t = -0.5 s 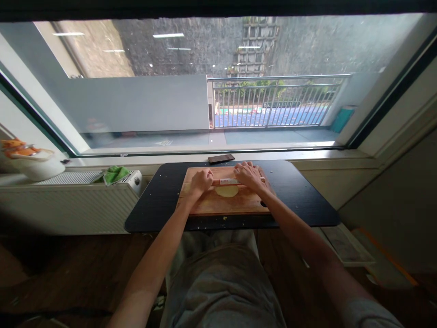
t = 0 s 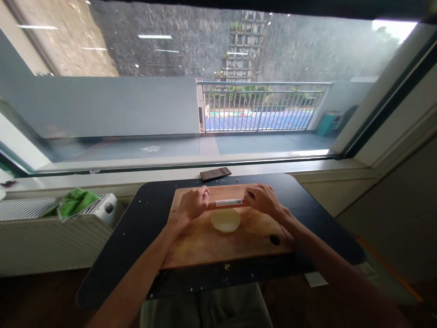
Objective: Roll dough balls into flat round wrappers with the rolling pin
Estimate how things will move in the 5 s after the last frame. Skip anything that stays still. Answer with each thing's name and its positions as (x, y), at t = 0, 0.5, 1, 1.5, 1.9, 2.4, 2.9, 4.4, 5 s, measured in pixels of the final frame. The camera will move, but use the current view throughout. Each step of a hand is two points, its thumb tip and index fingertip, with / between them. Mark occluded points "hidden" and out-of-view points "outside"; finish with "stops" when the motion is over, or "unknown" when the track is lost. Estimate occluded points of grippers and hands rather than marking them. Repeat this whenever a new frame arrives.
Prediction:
wooden rolling pin with red and white label: (227, 202) (227, 208) (226, 207) (227, 207) (225, 214) (225, 204) (226, 210) (226, 215) (225, 211)
left hand: (204, 192)/(207, 196) (203, 202)/(206, 206) (201, 201)/(203, 207) (201, 202)/(207, 207) (213, 216)/(209, 217) (207, 196)/(202, 207) (210, 204)/(197, 211) (214, 219)/(211, 219) (214, 211)/(212, 213)
right hand: (248, 192)/(249, 200) (246, 197)/(249, 203) (246, 198)/(248, 205) (246, 197)/(243, 202) (240, 216)/(253, 215) (241, 194)/(247, 204) (243, 200)/(251, 206) (240, 215)/(244, 216) (239, 206)/(242, 211)

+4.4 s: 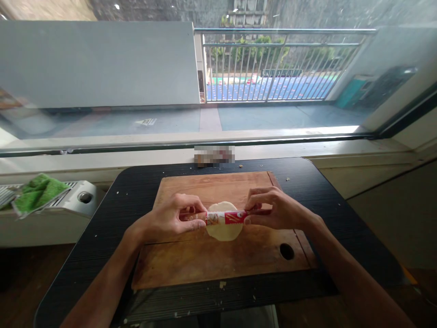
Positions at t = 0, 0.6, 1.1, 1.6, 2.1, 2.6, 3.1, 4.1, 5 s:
wooden rolling pin with red and white label: (225, 218) (224, 210) (224, 214) (224, 211) (226, 209) (229, 212) (228, 223) (226, 219) (223, 220)
left hand: (208, 224)/(205, 221) (209, 214)/(207, 211) (210, 222)/(204, 218) (210, 217)/(208, 211) (211, 214)/(206, 209) (211, 214)/(209, 216) (193, 183)/(196, 197) (186, 173)/(193, 184) (188, 177)/(193, 186)
right hand: (243, 219)/(248, 218) (242, 204)/(246, 209) (242, 215)/(248, 213) (242, 219)/(243, 213) (242, 219)/(239, 212) (214, 193)/(216, 175) (221, 209)/(219, 184) (219, 206)/(219, 179) (206, 207)/(212, 182)

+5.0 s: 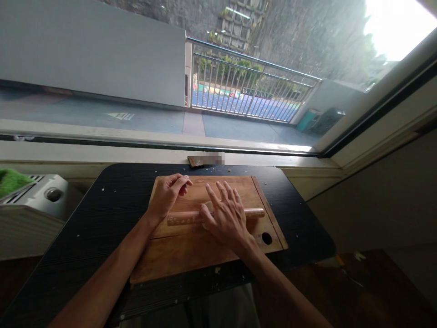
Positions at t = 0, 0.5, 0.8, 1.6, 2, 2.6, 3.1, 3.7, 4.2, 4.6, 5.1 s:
wooden rolling pin with red and white label: (216, 216) (215, 201) (215, 197) (215, 207) (215, 200) (215, 197) (215, 200) (215, 205) (216, 197) (216, 200) (215, 209)
left hand: (189, 176)/(191, 185) (187, 175)/(190, 184) (188, 176)/(191, 185) (181, 173)/(185, 181) (184, 174)/(187, 183) (179, 173)/(182, 182) (177, 173)/(180, 181) (176, 172)/(179, 180) (178, 173)/(181, 181) stops
right hand: (202, 205)/(207, 183) (202, 181)/(204, 165) (203, 176)/(203, 167) (206, 192)/(204, 180) (204, 184)/(203, 176) (204, 180)/(201, 172) (202, 186)/(198, 174) (202, 193)/(198, 178) (202, 182)/(198, 169) (201, 186)/(197, 174) (199, 197)/(201, 174)

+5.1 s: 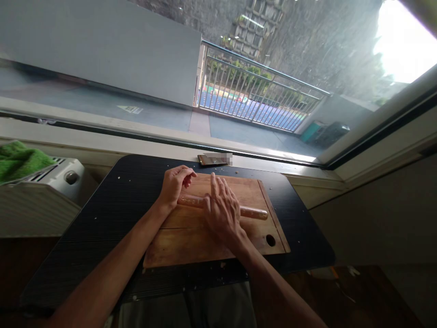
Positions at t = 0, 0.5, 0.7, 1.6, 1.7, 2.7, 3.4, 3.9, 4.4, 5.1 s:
wooden rolling pin with red and white label: (222, 207) (223, 199) (223, 199) (241, 176) (241, 179) (235, 183) (237, 183) (236, 183) (236, 183) (229, 191)
flat round dough wrapper: (222, 213) (222, 213) (222, 213) (222, 213) (222, 213) hidden (213, 213) (211, 213) (211, 212) (220, 202)
left hand: (194, 169)/(195, 176) (196, 170)/(197, 178) (196, 171)/(197, 179) (208, 180)/(206, 181) (219, 200)/(218, 191) unknown
right hand: (208, 194)/(211, 172) (203, 182)/(208, 163) (202, 181)/(204, 167) (236, 175)/(230, 164) (235, 176)/(230, 167) (228, 182)/(225, 176) (229, 179)/(227, 175) (229, 180)/(226, 175) (228, 180)/(226, 176) (220, 191)/(217, 184)

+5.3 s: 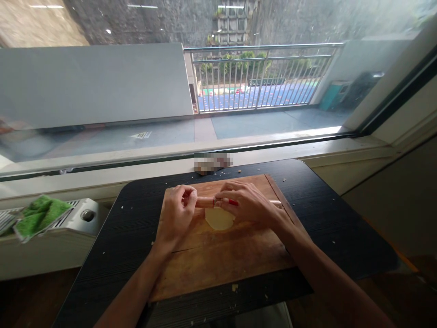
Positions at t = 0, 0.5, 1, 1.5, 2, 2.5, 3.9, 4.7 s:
wooden rolling pin with red and white label: (229, 203) (229, 204) (225, 208) (224, 209) (223, 200) (222, 197) (221, 198) (221, 194)
left hand: (194, 192)/(196, 194) (199, 193)/(201, 201) (188, 200)/(194, 196) (190, 197)/(199, 191) (190, 184)/(189, 177) (191, 177)/(189, 172) (189, 185)/(190, 175) (189, 178)/(188, 169)
right hand: (218, 202)/(216, 202) (235, 183)/(245, 196) (232, 189)/(244, 202) (233, 188)/(235, 197) (233, 178)/(239, 189) (232, 173)/(233, 181) (228, 177)/(231, 187) (226, 171)/(228, 179)

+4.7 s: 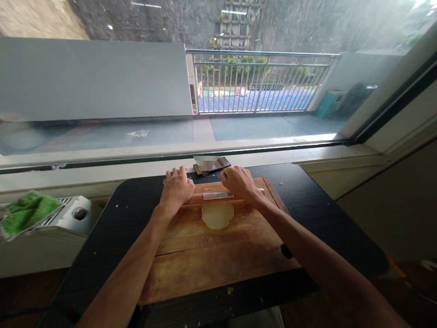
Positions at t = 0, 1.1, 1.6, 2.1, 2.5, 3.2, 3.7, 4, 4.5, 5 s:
wooden rolling pin with red and white label: (218, 195) (220, 211) (219, 201) (218, 197) (218, 200) (218, 211) (219, 202) (217, 199) (218, 197) (222, 202)
left hand: (187, 179)/(186, 169) (190, 201)/(194, 183) (189, 190)/(189, 176) (188, 182)/(189, 171) (192, 188)/(195, 175) (194, 202)/(195, 192) (193, 190)/(196, 179) (193, 186)/(194, 178) (193, 181)/(195, 175) (192, 184)/(197, 184)
right hand: (224, 173)/(226, 180) (227, 193)/(228, 203) (225, 181)/(227, 191) (224, 175)/(224, 185) (224, 178)/(224, 186) (225, 193)/(222, 180) (218, 180)/(219, 172) (218, 176)/(218, 170) (218, 174)/(218, 171) (220, 187)/(217, 177)

